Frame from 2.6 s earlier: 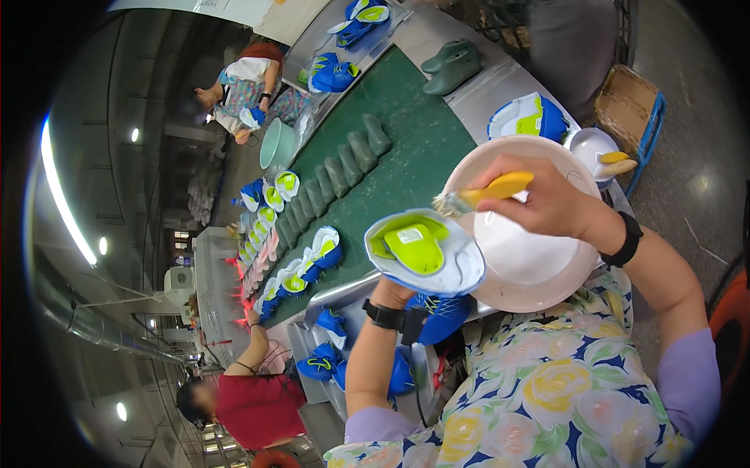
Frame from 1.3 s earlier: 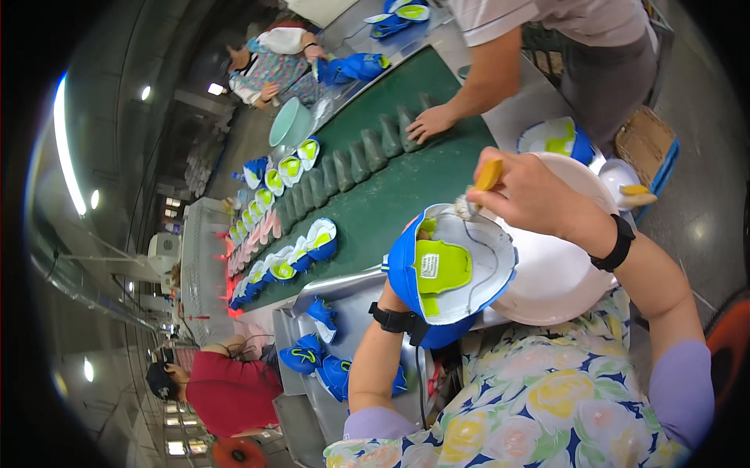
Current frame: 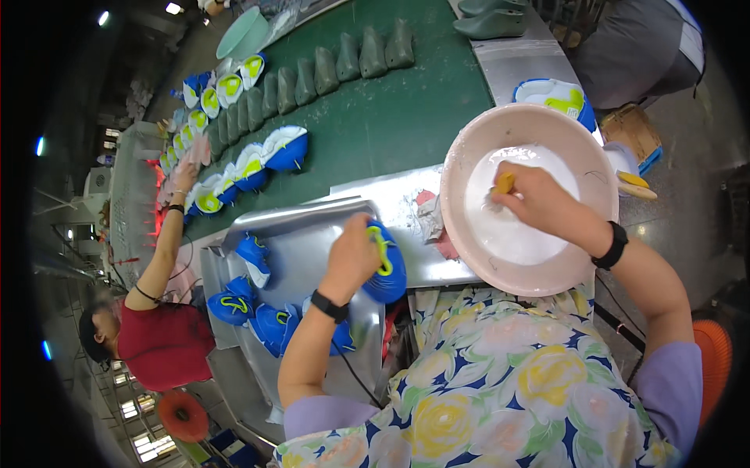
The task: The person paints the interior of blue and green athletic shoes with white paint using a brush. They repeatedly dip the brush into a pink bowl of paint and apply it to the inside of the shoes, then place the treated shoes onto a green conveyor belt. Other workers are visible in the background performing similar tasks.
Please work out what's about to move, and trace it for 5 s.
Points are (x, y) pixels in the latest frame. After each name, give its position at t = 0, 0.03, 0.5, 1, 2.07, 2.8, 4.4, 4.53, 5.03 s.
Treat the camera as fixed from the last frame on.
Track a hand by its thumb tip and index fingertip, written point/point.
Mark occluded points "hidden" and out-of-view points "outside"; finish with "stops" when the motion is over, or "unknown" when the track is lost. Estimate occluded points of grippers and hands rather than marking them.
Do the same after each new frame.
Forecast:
yellow-handled brush: (500, 191) (494, 193) (559, 147) (556, 160) (526, 217) (536, 166) (582, 171) (575, 170) (474, 211)
blue and green shoe upper: (382, 260) (375, 248) (462, 220) (484, 166) (517, 230) (492, 223) (275, 164) stops
blue and green shoe upper: (337, 333) (337, 333) (337, 333) (337, 333) (337, 333) (337, 333) (337, 333) (337, 333) (301, 249)
left hand: (370, 238)/(364, 218) (361, 232)/(355, 210) (390, 198)/(395, 168) (419, 176)/(407, 145) (455, 181)/(490, 181) (423, 178)/(452, 169) (233, 256)/(229, 252) (289, 334)/(283, 326) (309, 287)/(304, 259)
right hand: (496, 203)/(503, 195) (493, 204)/(498, 197) (559, 164)/(564, 149) (551, 159)/(553, 157) (534, 213)/(526, 199) (534, 184)/(538, 170) (584, 164)/(586, 166) (579, 157)/(579, 157) (470, 219)/(479, 210)

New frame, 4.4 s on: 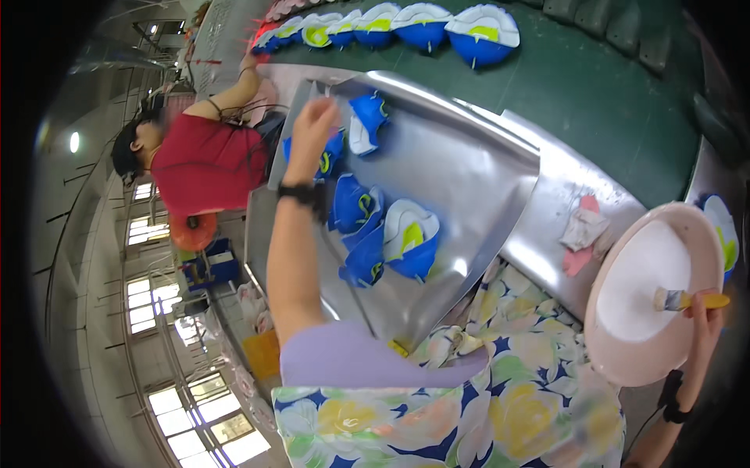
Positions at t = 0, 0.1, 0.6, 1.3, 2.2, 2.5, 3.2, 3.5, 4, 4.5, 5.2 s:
yellow-handled brush: (691, 301) (689, 293) (612, 248) (656, 290) (663, 296) (667, 317) (640, 315) (666, 322) (673, 317) (655, 295) (663, 277)
blue and green shoe upper: (410, 239) (410, 239) (438, 155) (467, 168) (603, 183) (594, 185) (573, 267) (563, 262) (584, 267) (552, 127) (462, 59)
left hand: (344, 111)/(340, 104) (364, 225)/(359, 210) (424, 201)/(436, 168) (450, 168)/(462, 145) (578, 191)/(585, 149) (570, 178)/(584, 146) (572, 230)/(594, 254) (557, 196)/(586, 198) (576, 206)/(594, 195) (514, 132)/(511, 101) (363, 87)/(341, 69)
right hand: (696, 299)/(695, 300) (699, 289)/(698, 287) (605, 254)/(614, 249) (643, 295)/(652, 293) (662, 301)/(654, 291) (660, 322)/(665, 313) (625, 324)/(639, 318) (656, 329)/(667, 321) (660, 322)/(675, 321) (652, 298)/(649, 289) (668, 276)/(670, 278)

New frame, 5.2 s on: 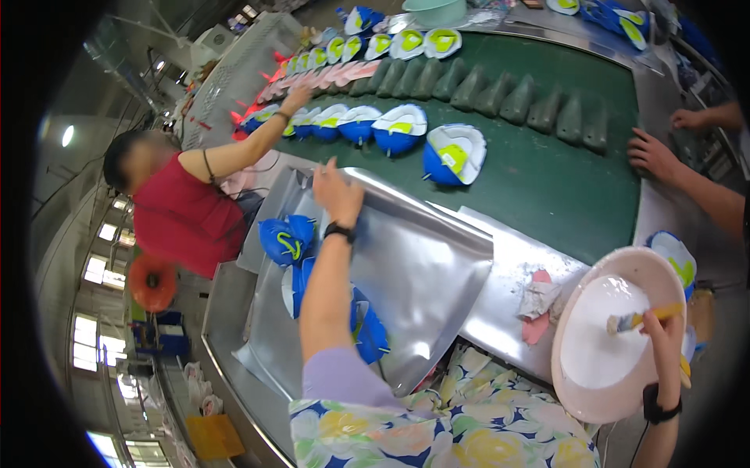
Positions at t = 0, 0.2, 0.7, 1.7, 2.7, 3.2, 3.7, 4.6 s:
yellow-handled brush: (643, 317) (616, 293) (600, 335) (676, 317) (651, 357) (672, 327) (655, 306) (643, 317)
blue and green shoe upper: (344, 221) (344, 219) (440, 302) (598, 295) (583, 352) (585, 336) (559, 271) (461, 156)
left hand: (349, 181)/(331, 159) (331, 235)/(324, 208) (415, 264)/(435, 246) (569, 264)/(575, 241) (580, 301)/(591, 313) (580, 280)/(590, 271) (541, 223)/(556, 214) (440, 135)/(433, 147)
right hand: (648, 314)/(650, 316) (613, 294)/(619, 298) (591, 345)/(599, 341) (672, 321)/(675, 315) (637, 368)/(653, 359) (660, 339)/(671, 333) (652, 314)/(655, 312) (647, 317)/(651, 315)

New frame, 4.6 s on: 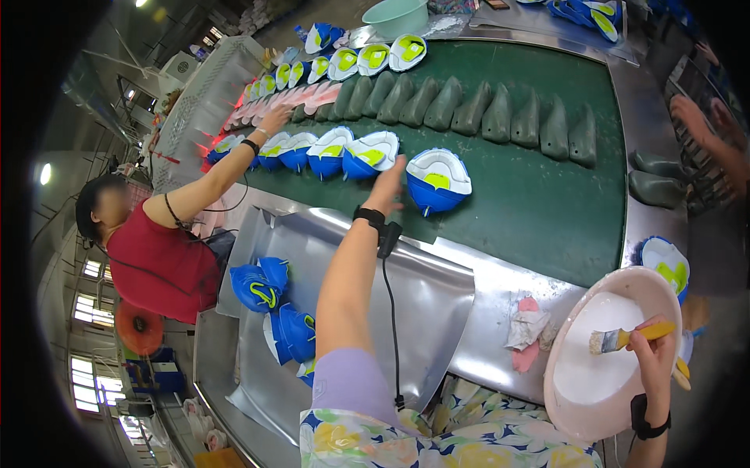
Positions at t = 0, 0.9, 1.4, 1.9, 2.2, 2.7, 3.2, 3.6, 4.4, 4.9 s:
yellow-handled brush: (630, 336) (632, 362) (622, 333) (614, 361) (616, 362) (649, 344) (657, 349) (638, 358) (632, 364) (644, 373)
blue and green shoe upper: (274, 274) (262, 291) (390, 283) (382, 316) (322, 301) (493, 361) (577, 328) (580, 322) (568, 382) (578, 395)
blue and green shoe upper: (253, 288) (235, 293) (424, 319) (441, 322) (423, 362) stops
left hand: (403, 159)/(397, 170) (253, 296)/(228, 288) (400, 328)/(390, 304) (369, 307)/(369, 285) (308, 295)/(303, 277) (467, 325)/(485, 296) (544, 299)/(555, 262) (533, 299)/(536, 259) (535, 326)/(557, 322) (549, 314)/(563, 305)
right hand: (635, 336)/(639, 333) (636, 361)/(640, 357) (621, 335)/(624, 331) (608, 369)/(616, 362) (612, 367)/(621, 363) (639, 359)/(645, 347) (657, 355)/(654, 347) (634, 365)/(631, 357) (619, 379)/(629, 367) (633, 384)/(645, 375)

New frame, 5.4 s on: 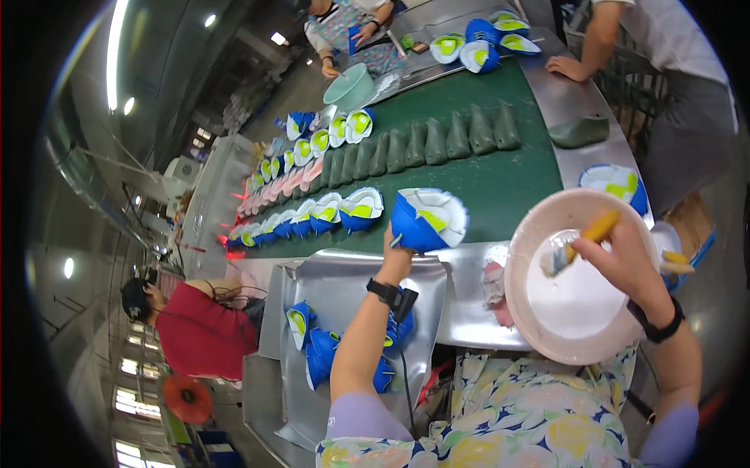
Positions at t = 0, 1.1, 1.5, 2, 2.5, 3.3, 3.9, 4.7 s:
yellow-handled brush: (579, 242) (596, 269) (583, 237) (570, 263) (583, 276) (586, 266) (570, 234) (611, 259)
blue and green shoe upper: (428, 219) (385, 209) stops
blue and green shoe upper: (397, 328) (401, 299) (504, 276) (495, 243) (493, 309) (510, 309) (500, 293) (403, 212)
left hand: (417, 236)/(417, 220) (387, 296)/(391, 268) (466, 236)/(485, 221) (456, 246)/(451, 218) (484, 266)/(514, 268) (490, 269)/(508, 257) (470, 251)/(488, 240) (367, 227)/(359, 209)
right hand: (576, 244)/(589, 245) (591, 278)/(598, 270) (579, 246)/(592, 235) (564, 259)/(564, 264) (575, 293)/(586, 278) (576, 280)/(587, 268) (564, 247)/(579, 236) (611, 256)/(615, 250)

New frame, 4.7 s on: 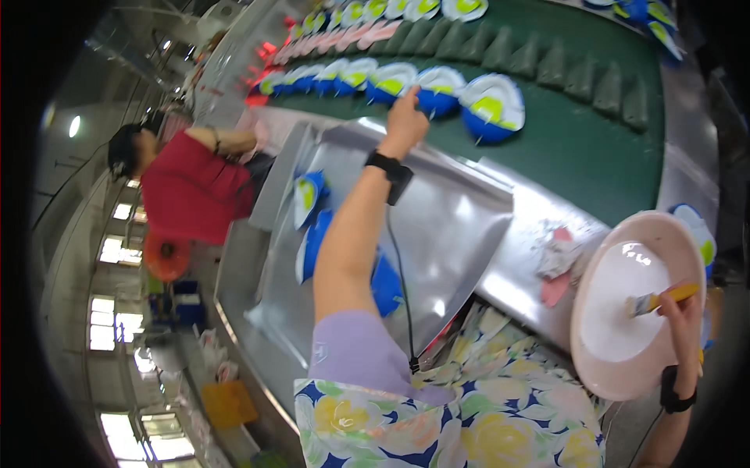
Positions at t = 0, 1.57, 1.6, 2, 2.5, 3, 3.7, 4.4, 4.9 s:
yellow-handled brush: (662, 300) (648, 312) (653, 309) (682, 302) (669, 296) (657, 316) (660, 292) (673, 286) (654, 307)
blue and green shoe upper: hidden (479, 270) (483, 263) (626, 340) (666, 319) (684, 336) (631, 337) (619, 297) (495, 109)
left hand: (419, 113)/(415, 90) (435, 226)/(451, 208) (440, 221)/(454, 198) (562, 241)/(576, 209) (579, 233)/(582, 189) (586, 224)/(594, 181) (587, 259)/(600, 243) (557, 207)/(577, 199) (475, 121)/(471, 103)
right hand: (665, 297)/(668, 294) (640, 319)/(647, 314) (646, 316)/(654, 312) (672, 315)/(681, 306) (673, 297)/(666, 291) (661, 320)/(652, 305) (649, 308)/(661, 296) (663, 300)/(675, 292) (655, 312)/(659, 306)

